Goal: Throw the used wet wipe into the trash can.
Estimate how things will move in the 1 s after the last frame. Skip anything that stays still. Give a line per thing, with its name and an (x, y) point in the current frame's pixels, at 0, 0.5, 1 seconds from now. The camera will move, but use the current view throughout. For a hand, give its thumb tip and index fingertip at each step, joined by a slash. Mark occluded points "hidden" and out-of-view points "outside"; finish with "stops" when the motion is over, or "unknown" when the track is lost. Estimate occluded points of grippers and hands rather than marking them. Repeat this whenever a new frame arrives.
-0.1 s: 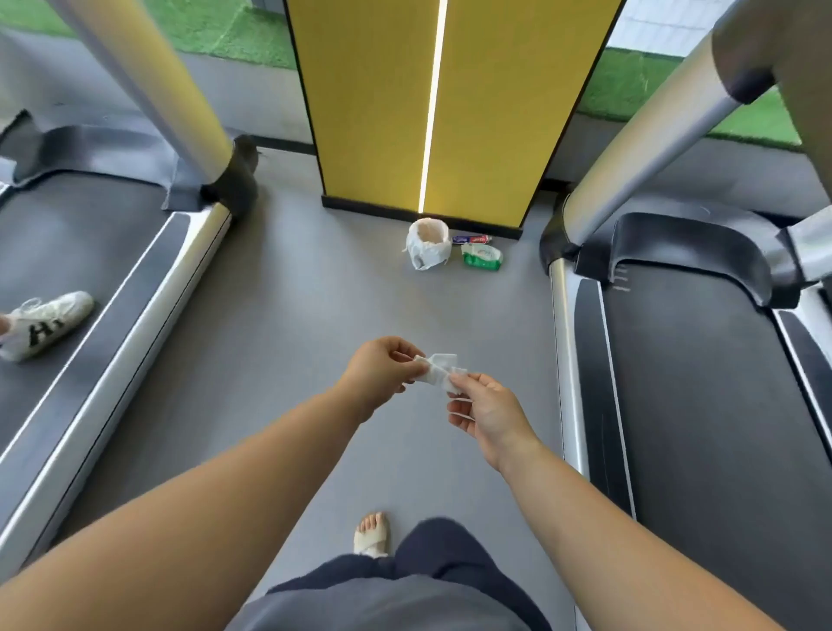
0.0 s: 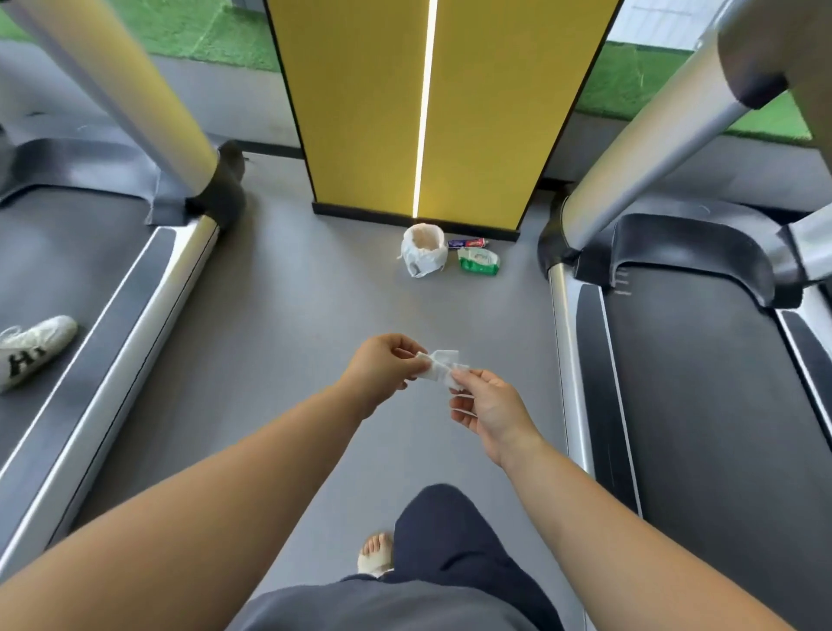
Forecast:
crumpled white wet wipe: (442, 367) (442, 179) (431, 120)
left hand: (427, 360)/(425, 359) (432, 173)/(429, 171) (423, 118)/(418, 117)
right hand: (453, 371)/(451, 377) (449, 184)/(447, 187) (438, 122)/(436, 122)

